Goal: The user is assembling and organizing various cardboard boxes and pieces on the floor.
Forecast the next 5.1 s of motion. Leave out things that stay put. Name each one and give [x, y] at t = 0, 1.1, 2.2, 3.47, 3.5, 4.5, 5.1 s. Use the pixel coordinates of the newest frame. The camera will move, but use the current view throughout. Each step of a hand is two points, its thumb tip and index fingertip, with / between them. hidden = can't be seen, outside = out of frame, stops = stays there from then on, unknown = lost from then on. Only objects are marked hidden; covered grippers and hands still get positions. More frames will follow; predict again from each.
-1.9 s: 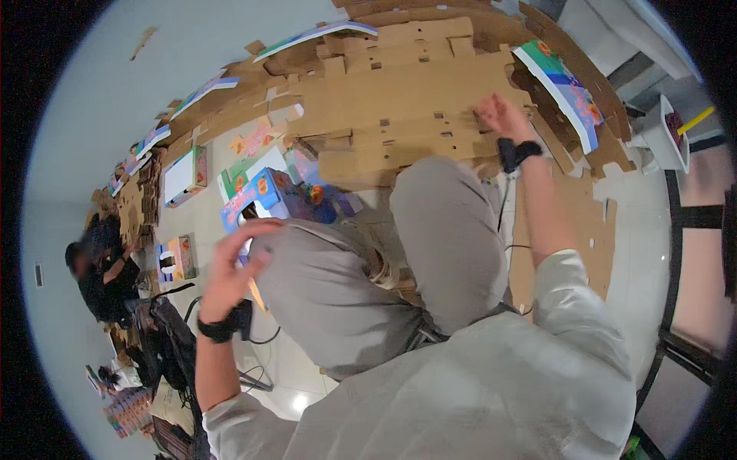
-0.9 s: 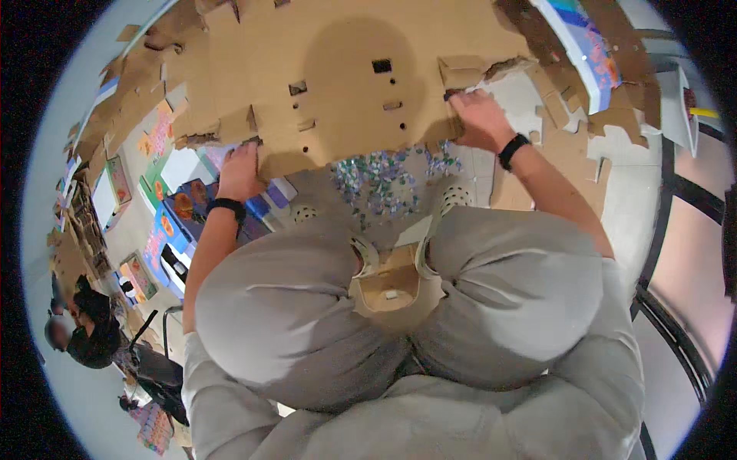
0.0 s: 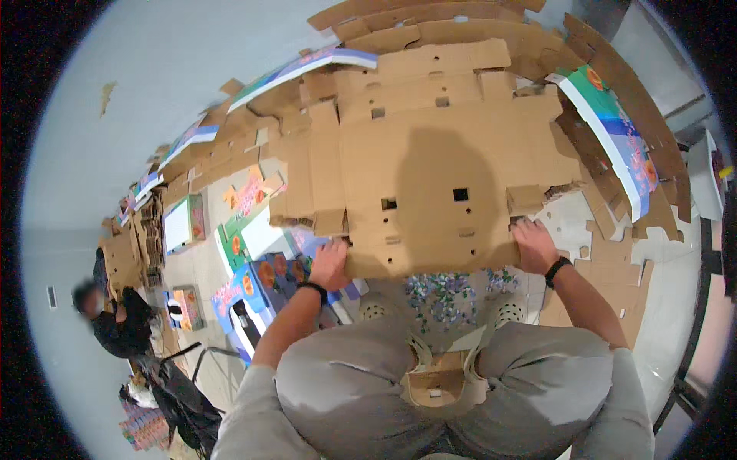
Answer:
flat brown cardboard sheet: [420, 155] [413, 148] [355, 236] hidden hidden hidden hidden
colorful peach-print cardboard box: [250, 310] [250, 310] [250, 310] [250, 310] [250, 310] [271, 335] [261, 330]
left hand: [345, 269]/[345, 244] [332, 117]/[329, 104] [327, 295]/[324, 271] outside/[335, 459] outside [313, 386]/[293, 370] [309, 383]/[283, 367]
right hand: [514, 252]/[512, 225] [514, 253]/[518, 235] [534, 250]/[532, 217] [559, 430]/[563, 417] [556, 432]/[559, 419] [535, 411]/[534, 397] [525, 413]/[521, 392]

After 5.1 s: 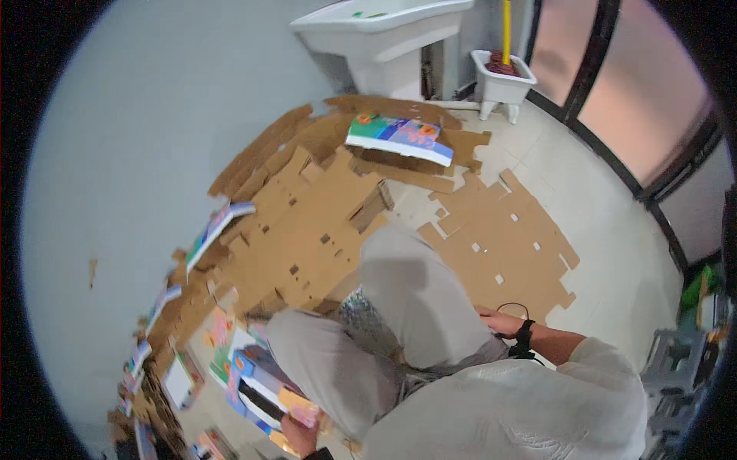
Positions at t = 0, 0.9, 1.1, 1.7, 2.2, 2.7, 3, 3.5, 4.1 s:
colorful peach-print cardboard box: [265, 397] [237, 309] [365, 301] [358, 321] [361, 325] [362, 327] [360, 324] [353, 325] [344, 319]
left hand: [319, 420]/[292, 415] [366, 431]/[335, 415] [426, 404]/[416, 378] [334, 414]/[320, 399] [284, 375]/[250, 351] [283, 323]/[262, 257] [279, 324]/[262, 255] [356, 282]/[333, 210] [263, 201]/[279, 148]
right hand: [473, 321]/[462, 314] [471, 277]/[460, 265] [454, 293]/[442, 265] [430, 309]/[422, 270] [431, 332]/[418, 275] [431, 337]/[418, 274] [431, 336]/[417, 276] stops

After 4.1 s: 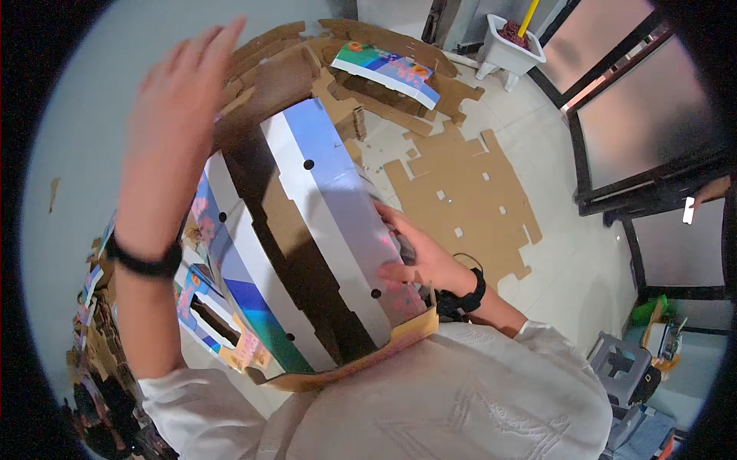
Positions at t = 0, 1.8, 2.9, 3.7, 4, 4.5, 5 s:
colorful peach-print cardboard box: [294, 242] [257, 144] [251, 139] [253, 148] [241, 128] [238, 130] [262, 148]
left hand: [228, 93]/[261, 35] [206, 307]/[203, 291] [366, 251]/[366, 249] [368, 253]/[369, 249] [371, 253]/[370, 251] [380, 221]/[390, 210] [389, 237]/[397, 226]
right hand: [380, 275]/[375, 208] [292, 117]/[285, 110] [269, 110]/[262, 104] [267, 138]/[262, 136] [250, 109]/[243, 106] [246, 124]/[240, 121] [277, 144]/[268, 143]

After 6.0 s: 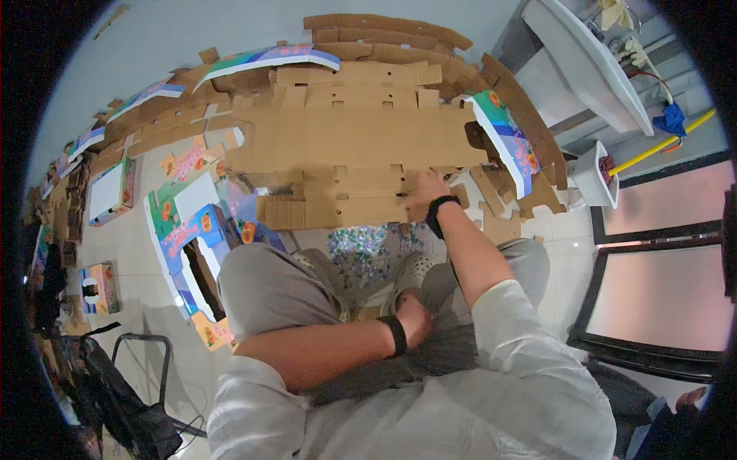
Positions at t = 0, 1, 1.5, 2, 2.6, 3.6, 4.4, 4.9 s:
colorful peach-print cardboard box: [363, 138] [358, 139] [357, 142] [356, 141] [350, 137] [352, 136] [353, 136] [343, 129]
left hand: [410, 329]/[419, 318] [413, 330]/[412, 325] [416, 328]/[411, 325] [418, 328]/[417, 325] [422, 325]/[420, 322] [421, 332]/[413, 326] [421, 279]/[453, 275] [467, 323]/[462, 316]
right hand: [406, 192]/[414, 176] [423, 215]/[422, 184] [431, 208]/[422, 176] [419, 195]/[411, 179] [404, 188]/[384, 175] [396, 214]/[390, 188] [281, 202]/[279, 185] [339, 146]/[324, 159]

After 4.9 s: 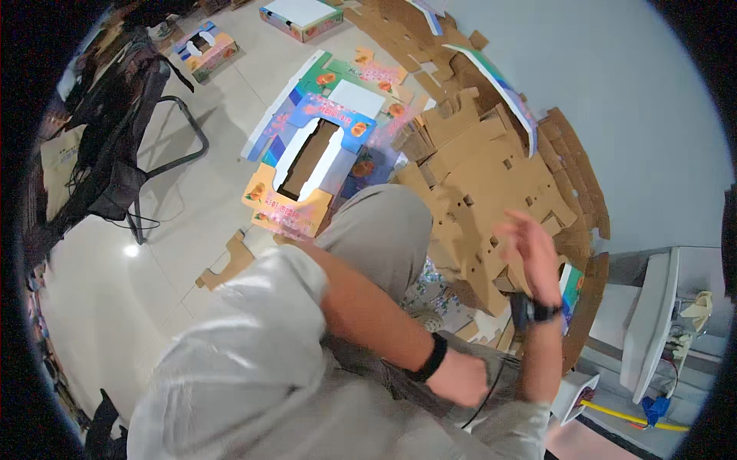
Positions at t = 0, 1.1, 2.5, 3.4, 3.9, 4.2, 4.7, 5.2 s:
colorful peach-print cardboard box: [309, 161] [305, 144] [569, 273] [571, 277] [600, 382] [615, 394] [595, 372] [594, 369]
left hand: [458, 394]/[459, 387] [311, 189]/[316, 166] [396, 366]/[502, 354] [409, 256]/[452, 185] unknown
right hand: [531, 226]/[508, 216] [490, 289]/[489, 277] [548, 315]/[554, 273] [528, 338]/[574, 312] [515, 366]/[598, 317] [514, 372]/[607, 343] [511, 375]/[601, 338] [540, 384]/[598, 309]

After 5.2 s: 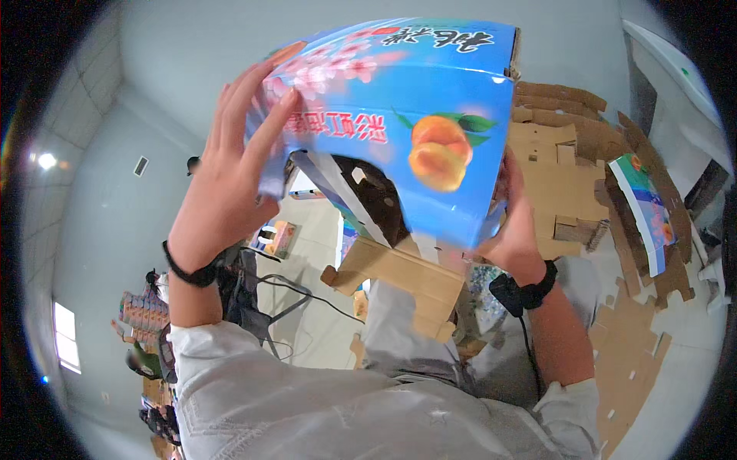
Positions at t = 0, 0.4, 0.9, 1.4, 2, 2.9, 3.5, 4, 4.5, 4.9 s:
colorful peach-print cardboard box: [380, 172] [413, 161] [414, 183] [426, 209] [447, 192] [516, 198] [507, 181] [506, 160] [516, 174] [513, 177]
left hand: [267, 177]/[299, 91] [336, 188]/[292, 141] [298, 229]/[304, 207] [293, 196]/[297, 184] [315, 154]/[318, 141] [501, 344]/[503, 337] [500, 356]/[501, 354] [503, 354]/[506, 353] [497, 354]/[505, 353] [497, 361]/[505, 359]
right hand: [461, 227]/[498, 145] [483, 205]/[523, 139] [493, 189]/[530, 143] [538, 194]/[524, 174] [587, 221]/[580, 189] [555, 242]/[552, 238] [541, 197]/[539, 189] [548, 169]/[546, 160] [546, 197]/[544, 191] [535, 213]/[531, 205]

